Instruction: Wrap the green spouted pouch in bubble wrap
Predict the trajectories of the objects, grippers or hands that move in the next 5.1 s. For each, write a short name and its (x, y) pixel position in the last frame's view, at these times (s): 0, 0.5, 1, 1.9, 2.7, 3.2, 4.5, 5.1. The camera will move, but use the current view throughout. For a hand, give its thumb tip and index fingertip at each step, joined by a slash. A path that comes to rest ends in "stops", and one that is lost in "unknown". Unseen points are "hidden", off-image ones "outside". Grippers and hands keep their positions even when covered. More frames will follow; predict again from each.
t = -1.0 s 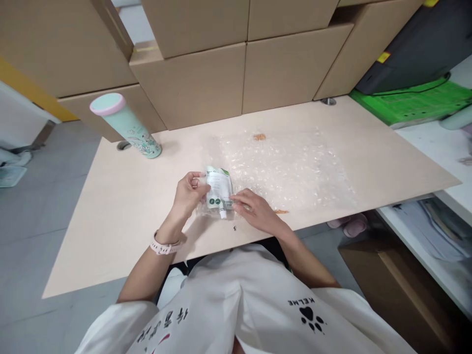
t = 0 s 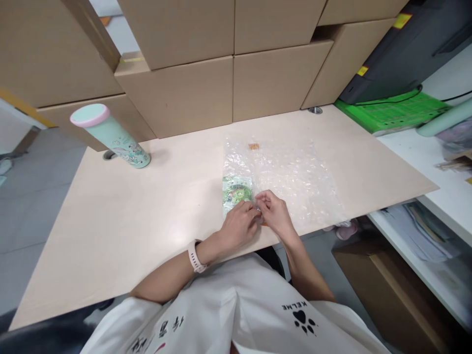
green and white spouted pouch: (237, 195) (232, 195) (257, 193) (258, 193) (268, 192) (267, 185) (257, 200) (258, 179)
clear bubble wrap sheet: (280, 181) (274, 182) (279, 180) (279, 181) (270, 173) (267, 170) (240, 164) (258, 178)
left hand: (253, 220)/(260, 220) (225, 195)/(220, 184) (263, 225)/(268, 202) (248, 193)/(246, 179) (272, 217)/(277, 197) (269, 212)/(275, 200) (259, 182)/(264, 162) (258, 181)/(251, 153)
right hand: (258, 200)/(255, 197) (247, 204)/(243, 208) (260, 204)/(255, 206) (272, 204)/(266, 198) (276, 200)/(264, 207) (290, 194)/(296, 195) (263, 203)/(264, 193) (267, 178)/(270, 169)

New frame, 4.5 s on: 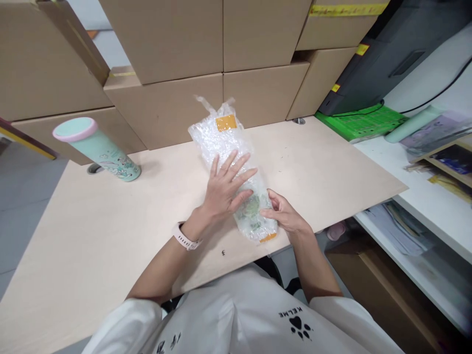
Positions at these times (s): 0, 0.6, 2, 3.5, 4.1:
green and white spouted pouch: (253, 209) (253, 189) (240, 180) (224, 208) (240, 192)
clear bubble wrap sheet: (235, 175) (253, 188) (241, 180) (239, 187) (267, 173)
left hand: (254, 192)/(258, 172) (254, 191)/(245, 164) (224, 173)/(223, 172) (185, 167)/(178, 157) (220, 175)/(217, 171)
right hand: (260, 212)/(259, 201) (262, 188)/(264, 178) (261, 170)/(256, 172) (242, 197)/(234, 191) (248, 187)/(248, 182)

